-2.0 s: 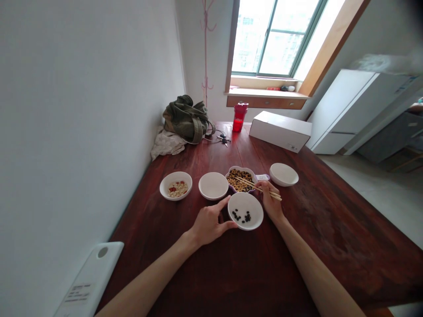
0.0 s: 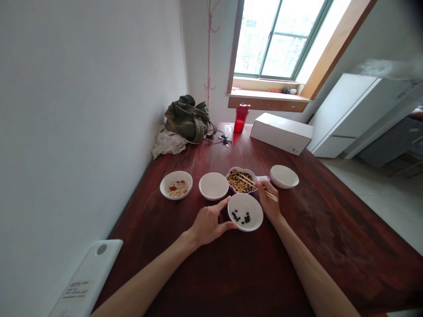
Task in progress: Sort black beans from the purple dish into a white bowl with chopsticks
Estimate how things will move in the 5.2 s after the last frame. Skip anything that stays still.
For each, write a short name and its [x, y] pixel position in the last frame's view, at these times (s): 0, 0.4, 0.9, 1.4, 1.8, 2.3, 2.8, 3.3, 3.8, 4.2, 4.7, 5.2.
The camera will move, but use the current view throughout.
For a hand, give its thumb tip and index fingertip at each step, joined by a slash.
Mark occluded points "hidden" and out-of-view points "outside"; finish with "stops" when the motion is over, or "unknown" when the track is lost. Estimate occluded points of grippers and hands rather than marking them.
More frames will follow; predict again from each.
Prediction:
pair of wooden chopsticks: [257, 187] [260, 186] [260, 187] [266, 186] [266, 187] [258, 187] stops
right hand: [259, 184]/[255, 188] [264, 181]/[258, 187] [266, 181]/[260, 188] [277, 179]/[271, 187] [282, 179]/[271, 189] [265, 183]/[258, 189] [263, 183]/[256, 189] [264, 183]/[256, 189] [267, 182]/[258, 189] [259, 184]/[253, 189] [260, 183]/[254, 189] [264, 182]/[258, 188]

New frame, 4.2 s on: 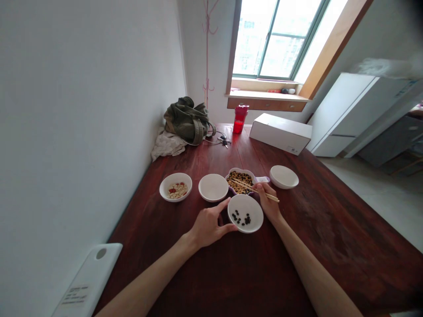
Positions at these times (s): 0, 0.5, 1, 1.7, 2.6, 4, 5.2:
pair of wooden chopsticks: [256, 190] [256, 190] [259, 189] [267, 188] [263, 190] [263, 190] [267, 189]
right hand: [258, 185]/[253, 190] [259, 184]/[254, 190] [264, 182]/[258, 189] [281, 179]/[273, 189] [275, 182]/[265, 190] [273, 181]/[265, 190] [278, 182]/[267, 189]

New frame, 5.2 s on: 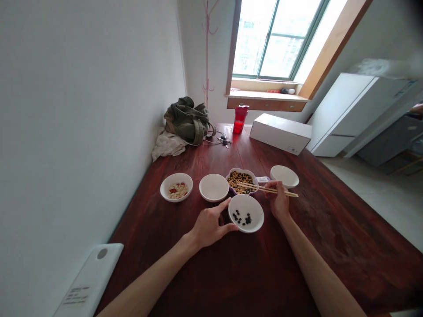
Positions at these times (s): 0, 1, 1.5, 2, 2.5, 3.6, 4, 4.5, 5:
pair of wooden chopsticks: [267, 189] [264, 191] [267, 190] [274, 192] [282, 194] [278, 189] [278, 189] [282, 188] [280, 192]
black bean: hidden hidden hidden [239, 193] [247, 200] hidden hidden hidden hidden
black bean: hidden hidden hidden hidden hidden hidden hidden [250, 188] [237, 205]
right hand: [278, 182]/[267, 189] [274, 182]/[261, 191] [281, 180]/[267, 190] [294, 179]/[281, 194] [302, 178]/[284, 195] [292, 177]/[278, 190] [291, 177]/[277, 190] [298, 176]/[281, 187] [299, 176]/[283, 192]

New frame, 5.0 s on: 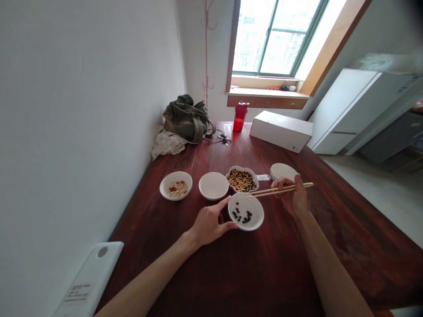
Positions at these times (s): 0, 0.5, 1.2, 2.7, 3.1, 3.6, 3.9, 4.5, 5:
right hand: [299, 174]/[283, 190] [293, 174]/[277, 185] [290, 174]/[276, 186] [289, 175]/[275, 187] [295, 174]/[279, 185] [285, 175]/[271, 187] [284, 176]/[271, 187] [286, 175]/[272, 186] [288, 175]/[273, 186]

